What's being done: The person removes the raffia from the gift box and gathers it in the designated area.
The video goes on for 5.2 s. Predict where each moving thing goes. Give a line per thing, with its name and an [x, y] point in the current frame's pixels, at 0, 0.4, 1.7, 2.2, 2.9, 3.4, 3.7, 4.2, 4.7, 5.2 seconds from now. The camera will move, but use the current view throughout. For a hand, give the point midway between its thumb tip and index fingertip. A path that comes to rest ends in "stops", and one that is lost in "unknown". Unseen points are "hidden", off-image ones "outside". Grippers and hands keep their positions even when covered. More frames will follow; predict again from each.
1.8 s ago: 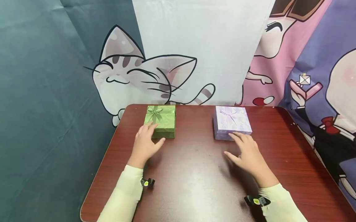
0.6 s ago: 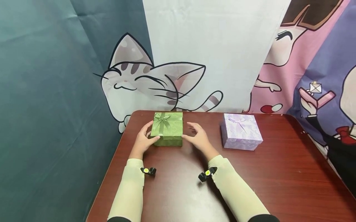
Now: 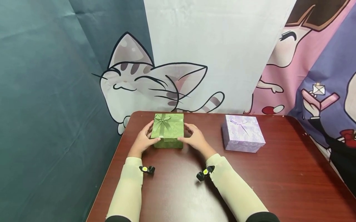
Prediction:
green gift box lid with bow: [168, 126] [168, 126] [167, 124] [167, 122] [166, 121] [167, 123] [167, 129] [165, 144] [163, 153] [163, 158]
left hand: [156, 130] [156, 130] [155, 128] [153, 125] [149, 122] [148, 124] [148, 132] [150, 144] [149, 154] [149, 159]
right hand: [181, 131] [180, 131] [179, 129] [180, 128] [182, 126] [183, 128] [184, 133] [183, 142] [183, 152] [182, 158]

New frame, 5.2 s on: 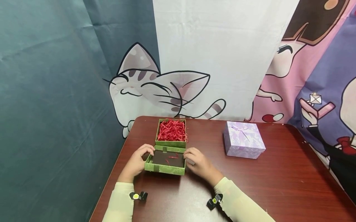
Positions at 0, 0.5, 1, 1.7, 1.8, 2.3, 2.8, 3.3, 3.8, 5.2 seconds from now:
bunch of red raffia: [172, 131] [172, 131] [172, 131] [172, 131] [170, 129] [167, 130] [165, 131] [164, 132] [167, 130] [198, 129]
left hand: [153, 160] [151, 164] [152, 161] [155, 141] stops
right hand: [185, 160] [185, 163] [185, 164] [176, 131] [174, 130] [166, 132] [166, 134] [166, 135] [169, 127] [203, 126]

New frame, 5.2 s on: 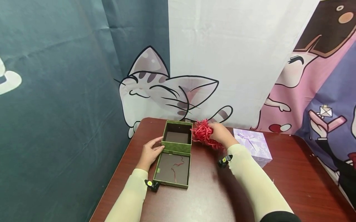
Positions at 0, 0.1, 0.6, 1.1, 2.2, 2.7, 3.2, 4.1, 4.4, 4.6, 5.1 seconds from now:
bunch of red raffia: [204, 134] [204, 136] [203, 143] [205, 145] [224, 145] stops
left hand: [163, 143] [162, 143] [162, 143] [162, 142] [184, 142] [217, 145] [235, 145] [238, 146] stops
right hand: [208, 131] [208, 134] [206, 141] [206, 141] [262, 146] [267, 149] stops

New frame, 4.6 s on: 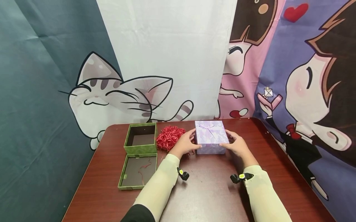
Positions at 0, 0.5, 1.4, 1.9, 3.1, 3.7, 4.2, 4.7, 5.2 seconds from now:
purple gift box lid with bow: [211, 133] [212, 132] [212, 129] [212, 127] [214, 128] [217, 135] [220, 147] [219, 158] [219, 164]
left hand: [199, 137] [199, 137] [199, 135] [199, 131] [197, 130] [198, 137] [199, 149] [198, 159] [199, 165]
right hand: [222, 137] [223, 137] [225, 134] [225, 133] [230, 132] [230, 137] [232, 144] [232, 158] [233, 162]

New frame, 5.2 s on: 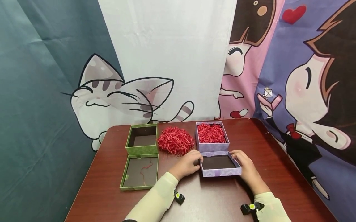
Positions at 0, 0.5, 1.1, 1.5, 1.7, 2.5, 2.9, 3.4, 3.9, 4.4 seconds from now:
bunch of red raffia: [212, 133] [212, 133] [212, 133] [212, 133] [212, 133] [203, 134] [204, 135] [208, 132] [215, 125] hidden
left hand: [200, 165] [201, 167] [202, 163] [201, 145] stops
right hand: [234, 162] [232, 165] [234, 162] [233, 143] [219, 131] [203, 136] [204, 137] [209, 130] [216, 119] unknown

